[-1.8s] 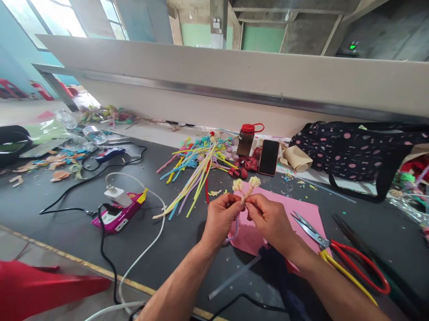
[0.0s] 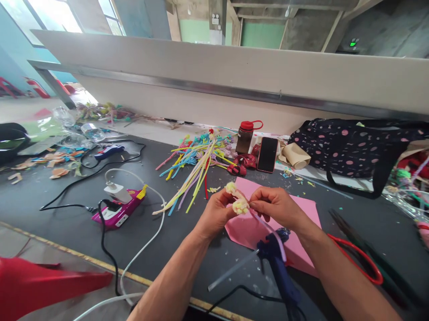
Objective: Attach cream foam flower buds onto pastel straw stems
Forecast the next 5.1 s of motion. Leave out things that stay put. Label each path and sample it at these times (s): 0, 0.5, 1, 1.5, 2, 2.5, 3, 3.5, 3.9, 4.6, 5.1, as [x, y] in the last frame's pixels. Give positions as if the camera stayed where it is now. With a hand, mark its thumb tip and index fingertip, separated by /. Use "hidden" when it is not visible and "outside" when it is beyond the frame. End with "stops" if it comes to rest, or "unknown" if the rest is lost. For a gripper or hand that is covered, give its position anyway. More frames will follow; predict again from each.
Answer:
bunch of cream foam flower buds on pastel stems: [243, 203] [243, 202] [240, 196] [239, 195] [245, 194] [242, 203] [244, 203] [241, 203] [249, 189] [241, 189] [242, 190]
left hand: [248, 208]/[246, 205] [246, 205]/[243, 202] [242, 198]/[237, 198] [241, 197]/[234, 196] [240, 194]/[242, 196] [241, 198]/[241, 203] [248, 207]/[244, 210] [245, 205]/[240, 208] [244, 198]/[244, 193] [241, 195]/[240, 196] [241, 195]/[242, 194]
right hand: [250, 204]/[252, 209] [249, 205]/[249, 210] [245, 201]/[249, 209] [244, 200]/[242, 200] [248, 201]/[250, 202] [246, 208]/[249, 209] [250, 207]/[249, 212] [246, 205]/[246, 209] [251, 191]/[252, 193] [244, 197]/[241, 198] [244, 196]/[242, 196]

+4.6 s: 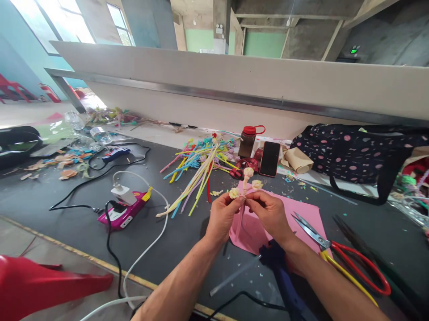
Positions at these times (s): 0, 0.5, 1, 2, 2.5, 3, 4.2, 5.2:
bunch of cream foam flower buds on pastel stems: [245, 193] [245, 193] [238, 190] [255, 204] [254, 203] [256, 204] [243, 195] [245, 195]
left hand: [245, 198]/[243, 199] [244, 198]/[245, 198] [237, 195]/[235, 199] [253, 208]/[250, 212] [252, 208]/[249, 211] [253, 211]/[251, 217] [244, 198]/[242, 200] [245, 199]/[242, 200]
right hand: [247, 200]/[245, 201] [248, 199]/[245, 199] [251, 200]/[251, 197] [262, 192]/[260, 193] [264, 190]/[258, 192] [264, 191]/[256, 193] [246, 200]/[245, 198] [247, 198]/[247, 196]

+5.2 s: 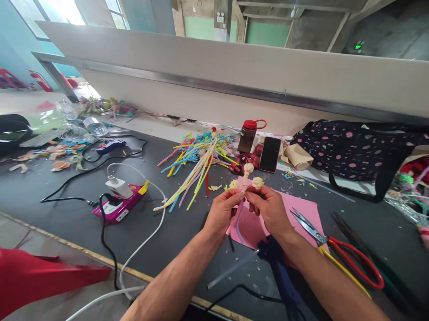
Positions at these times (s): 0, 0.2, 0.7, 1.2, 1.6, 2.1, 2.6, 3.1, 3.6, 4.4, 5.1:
left hand: [244, 194]/[241, 195] [244, 193]/[240, 195] [243, 194]/[241, 196] [243, 195]/[240, 197] [244, 194]/[240, 197] [247, 196]/[242, 197] [249, 197]/[248, 195] [251, 197]/[253, 192] [246, 195]/[244, 198] [243, 195]/[239, 195] [243, 194]/[243, 192]
right hand: [247, 193]/[246, 192] [246, 194]/[245, 193] [246, 194]/[246, 195] [246, 196]/[245, 199] [247, 195]/[245, 196] [250, 197]/[244, 197] [252, 196]/[247, 200] [251, 199]/[251, 204] [250, 196]/[252, 202] [247, 201]/[244, 202] [250, 200]/[245, 199]

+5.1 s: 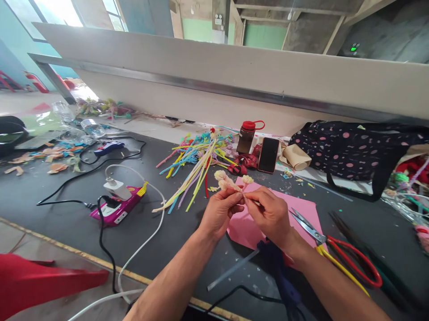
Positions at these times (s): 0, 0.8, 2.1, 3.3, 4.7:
bunch of cream foam flower buds on pastel stems: [237, 188] [239, 188] [256, 216] [259, 207] [242, 190]
left hand: [243, 195]/[242, 193] [245, 195]/[244, 201] [254, 218]/[252, 223] [254, 217]/[253, 223] [241, 197]/[240, 196]
right hand: [250, 201]/[244, 199] [253, 197]/[249, 200] [262, 213]/[261, 218] [261, 221]/[257, 227] [240, 206]/[240, 214]

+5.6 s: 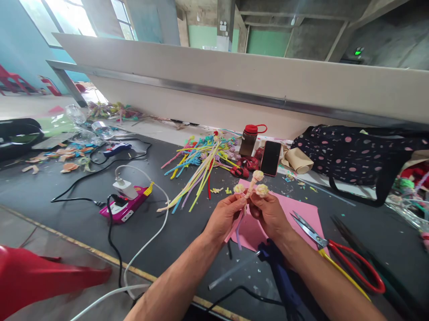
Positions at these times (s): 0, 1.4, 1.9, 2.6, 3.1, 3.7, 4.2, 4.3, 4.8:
right hand: [251, 195]/[250, 201] [246, 201]/[244, 195] [247, 198]/[245, 196] [254, 192]/[253, 191] [253, 192]/[254, 192] [252, 192]/[252, 194] [243, 203]/[248, 203] [244, 201]/[247, 203] [246, 202]/[246, 206]

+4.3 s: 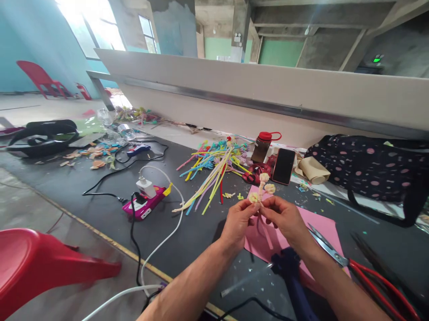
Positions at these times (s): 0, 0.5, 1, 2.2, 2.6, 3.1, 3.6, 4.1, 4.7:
bunch of cream foam flower buds on pastel stems: [259, 198] [257, 197] [255, 195] [260, 208] [261, 207] [259, 210] [258, 207] [258, 206] [262, 198]
left hand: [260, 205]/[259, 208] [262, 205]/[260, 207] [260, 204]/[258, 204] [259, 203]/[253, 203] [258, 206]/[253, 205] [260, 205]/[257, 199] [261, 207]/[258, 203] [262, 206]/[258, 204] [267, 208]/[266, 209]
right hand: [260, 208]/[263, 210] [262, 208]/[262, 212] [263, 207]/[260, 210] [278, 213]/[274, 216] [280, 211]/[278, 217] [274, 220]/[272, 225] [273, 217]/[273, 223] [272, 215]/[273, 221] [271, 210]/[270, 215]

